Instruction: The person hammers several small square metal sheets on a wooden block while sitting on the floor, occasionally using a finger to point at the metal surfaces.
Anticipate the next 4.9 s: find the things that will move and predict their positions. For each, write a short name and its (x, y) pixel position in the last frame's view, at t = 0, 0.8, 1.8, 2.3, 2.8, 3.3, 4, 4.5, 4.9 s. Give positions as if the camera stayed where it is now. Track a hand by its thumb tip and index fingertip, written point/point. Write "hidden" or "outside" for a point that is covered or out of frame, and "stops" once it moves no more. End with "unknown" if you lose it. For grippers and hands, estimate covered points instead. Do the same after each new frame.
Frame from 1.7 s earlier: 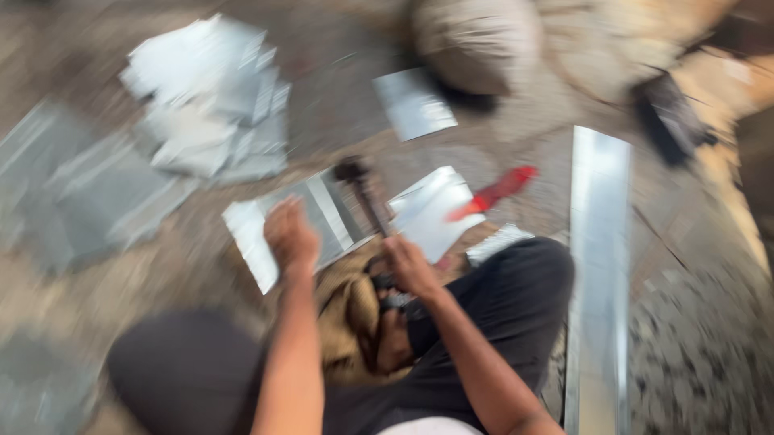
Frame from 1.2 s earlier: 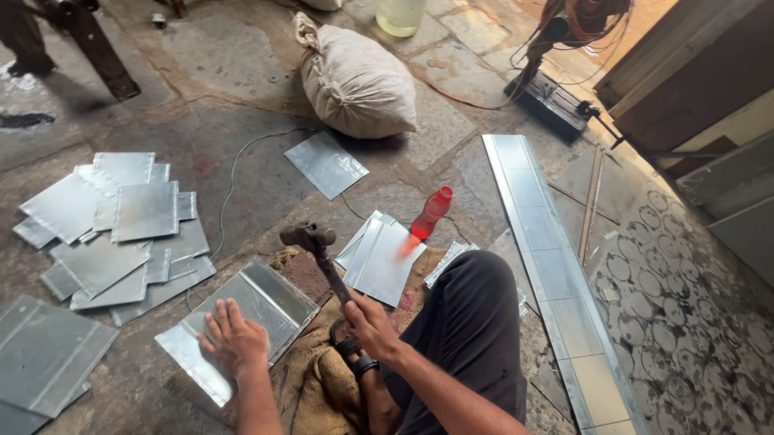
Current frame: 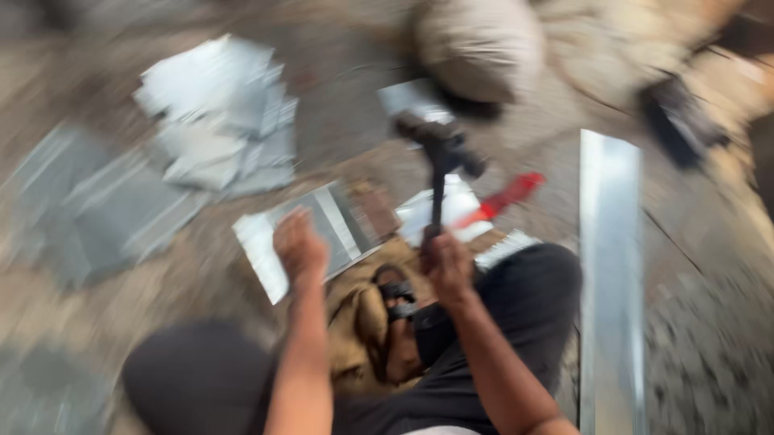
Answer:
ball-peen hammer: (439, 181) (398, 242) (477, 232) (527, 171) (407, 171) (380, 224) (387, 199) (441, 204) (473, 141)
square metal sheet with bent edges: (305, 239) (292, 245) (329, 238) (330, 237) (331, 236) (332, 234) (335, 232) (338, 245) (338, 243)
left hand: (309, 233)/(307, 209) (300, 234)/(290, 210) (321, 231)/(310, 204) (323, 229)/(313, 203) (325, 227)/(313, 201) (329, 227)/(317, 201) (325, 221)/(316, 198) (333, 236)/(322, 213) (332, 231)/(322, 211)
right hand: (441, 238)/(423, 243) (422, 285)/(396, 289) (445, 260)/(428, 259) (476, 235)/(457, 241) (430, 220)/(428, 234) (411, 236)/(412, 247) (415, 224)/(414, 238) (436, 233)/(423, 233) (460, 208)/(444, 212)

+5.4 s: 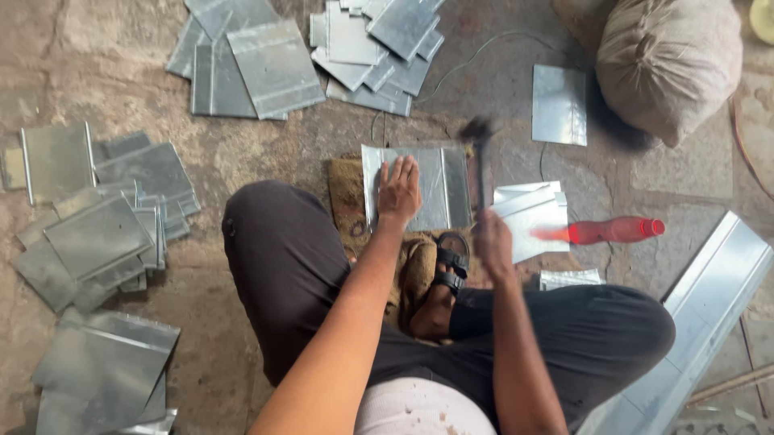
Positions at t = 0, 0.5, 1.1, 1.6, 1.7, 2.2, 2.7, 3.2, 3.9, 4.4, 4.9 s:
ball-peen hammer: (480, 169) (469, 182) (505, 162) (532, 153) (478, 169) (483, 166) (521, 157) (531, 180) (453, 191) (565, 221) (595, 278)
square metal sheet with bent edges: (416, 188) (413, 188) (415, 188) (415, 189) (413, 188) (415, 187) (415, 175) (415, 176) (414, 176) stops
left hand: (418, 177)/(416, 150) (417, 178)/(416, 155) (418, 178)/(416, 154) (418, 182)/(415, 155) (417, 182)/(415, 155) (420, 185)/(416, 155) (419, 174)/(415, 144) (421, 173)/(415, 143) (419, 174)/(413, 143) (397, 162)/(375, 131) (373, 168)/(360, 161)
right hand: (492, 211)/(476, 221) (465, 204)/(465, 213) (493, 192)/(483, 200) (510, 199)/(486, 207) (484, 194)/(470, 212) (481, 188)/(471, 199) (505, 198)/(485, 205) (505, 212)/(483, 226) (466, 222)/(456, 239) (539, 268)/(510, 255) (541, 281)/(519, 257)

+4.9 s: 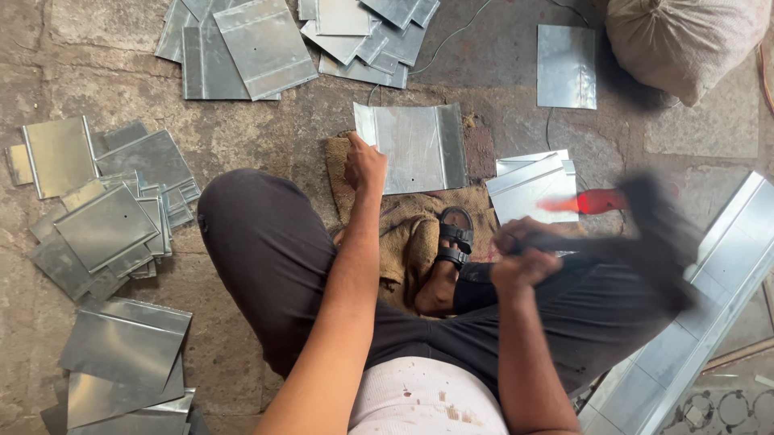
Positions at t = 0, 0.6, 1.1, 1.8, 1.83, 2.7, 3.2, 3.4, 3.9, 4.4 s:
ball-peen hammer: (599, 247) (646, 147) (489, 159) (483, 144) (486, 143) (467, 171) (492, 183) (456, 182) (452, 191) (459, 191)
square metal sheet with bent edges: (410, 149) (411, 148) (411, 146) (406, 148) (405, 147) (400, 140) (405, 142) (402, 139) stops
left hand: (372, 146)/(358, 140) (376, 145)/(361, 137) (373, 139)/(359, 133) (365, 145)/(352, 135) (365, 145)/(352, 135) (372, 142)/(352, 107) (370, 149)/(351, 118) (371, 146)/(350, 114) stops
right hand: (543, 252)/(521, 229) (575, 217)/(556, 196) (487, 198)/(474, 204) (477, 190)/(463, 186) (477, 190)/(463, 186) (458, 203)/(467, 196) (477, 213)/(476, 207) (458, 213)/(465, 212) (457, 217)/(461, 213) (457, 218)/(459, 217)

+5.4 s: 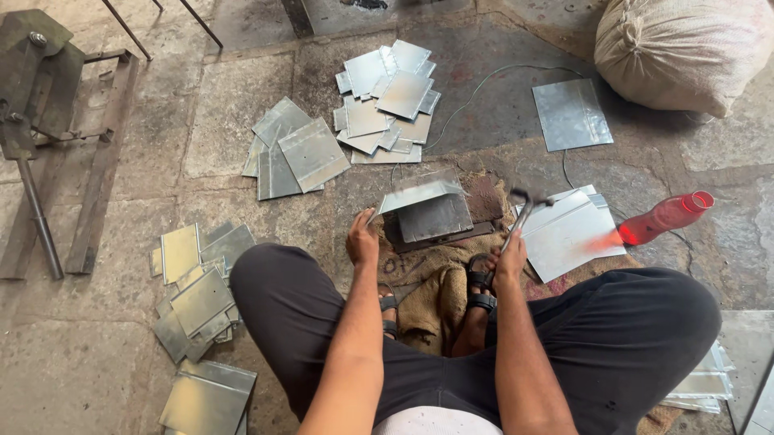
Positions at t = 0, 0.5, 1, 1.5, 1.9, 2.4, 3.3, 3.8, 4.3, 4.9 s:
ball-peen hammer: (519, 222) (502, 224) (500, 225) (502, 224) (501, 211) (476, 224) (656, 240) (530, 179) (482, 207) (482, 218)
square metal sheet with bent edges: (417, 195) (420, 207) (429, 213) (437, 215) (435, 214) (418, 206) (425, 199) (420, 196) stops
left hand: (370, 216)/(371, 201) (369, 214)/(373, 190) (376, 231)/(385, 197) (392, 207)/(374, 209) (408, 210)/(386, 215) (393, 205)/(371, 213) (409, 191)/(384, 207) (404, 191)/(378, 208) (401, 186)/(377, 203) (402, 191)/(367, 206)
right hand: (523, 224)/(503, 233) (513, 228)/(491, 235) (512, 220)/(493, 231) (508, 221)/(495, 231) (487, 229)/(507, 225) (480, 259)/(490, 242) (558, 272)/(533, 257) (532, 235)/(522, 252) (504, 238)/(502, 264) (501, 250)/(496, 271)

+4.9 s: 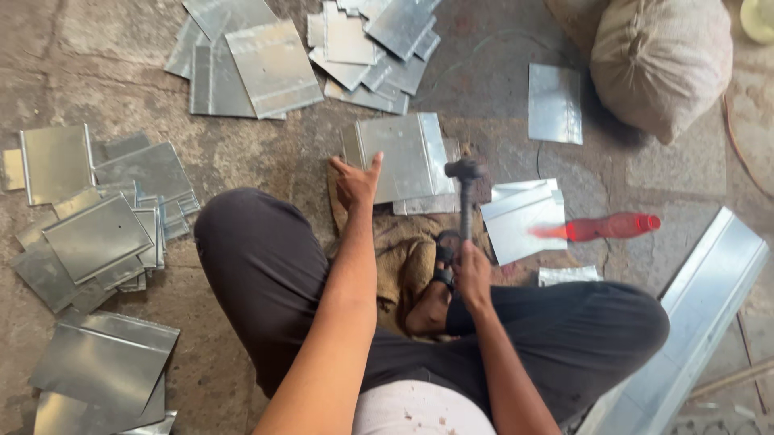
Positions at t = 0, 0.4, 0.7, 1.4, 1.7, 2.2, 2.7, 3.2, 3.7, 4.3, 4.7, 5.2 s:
ball-peen hammer: (466, 203) (614, 277) (502, 175) (553, 153) (588, 242) (688, 236) (570, 145) (480, 173) (473, 181) (465, 168) (467, 163) (483, 175)
square metal sheet with bent edges: (397, 158) (406, 170) (406, 170) (405, 177) (405, 178) (407, 185) (409, 187) (410, 187) (409, 188) (410, 186) (410, 175) (402, 168)
left hand: (381, 151)/(334, 157) (389, 163)/(347, 171) (390, 160)/(346, 167) (389, 167)/(350, 178) (390, 170)/(349, 179) (392, 178)/(356, 187) (393, 179)/(348, 183) (394, 179)/(354, 184) (394, 180)/(352, 183) (395, 174)/(354, 181) (394, 161)/(355, 172) (384, 156)/(351, 171)
right hand: (478, 240)/(467, 259) (546, 273)/(524, 249) (505, 226)/(491, 245) (534, 218)/(511, 226) (543, 246)/(514, 229) (587, 250)/(556, 226) (544, 217)/(521, 230) (497, 208)/(485, 228) (487, 206)/(480, 220) (476, 196)/(471, 218) (470, 201)/(461, 223) (477, 217)/(465, 235)

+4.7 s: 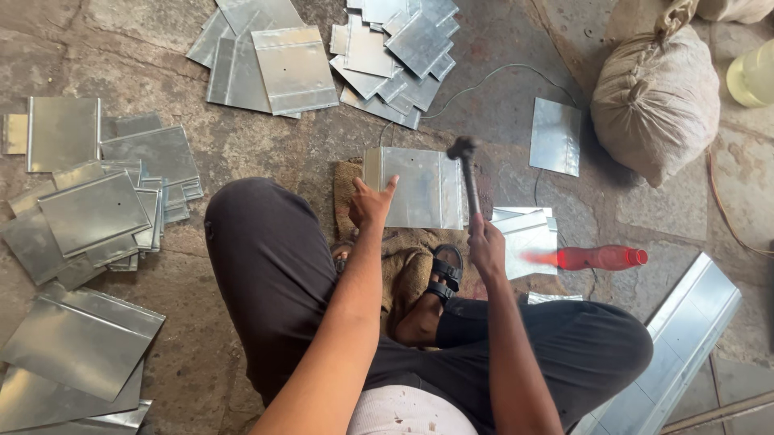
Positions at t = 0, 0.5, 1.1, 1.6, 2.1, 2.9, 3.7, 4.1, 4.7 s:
ball-peen hammer: (469, 181) (485, 194) (491, 234) (478, 228) (475, 226) (468, 224) (467, 197) (474, 172) (456, 187)
square metal sheet with bent edges: (412, 187) (406, 179) (402, 168) (400, 166) (389, 166) (420, 195) (415, 193) (424, 194) (434, 194)
left hand: (399, 172)/(359, 178) (389, 165)/(355, 177) (383, 153)/(349, 167) (382, 152)/(345, 163) (354, 161)/(331, 174) (408, 196)/(391, 186) (395, 193)/(375, 183) (402, 193)/(384, 182) (411, 192)/(395, 188)
right hand: (469, 218)/(458, 239) (475, 234)/(461, 251) (480, 263)/(465, 269) (471, 262)/(460, 271) (461, 240)/(455, 258) (463, 238)/(444, 250) (449, 228)/(453, 228) (463, 209)/(455, 220) (457, 219)/(455, 228)

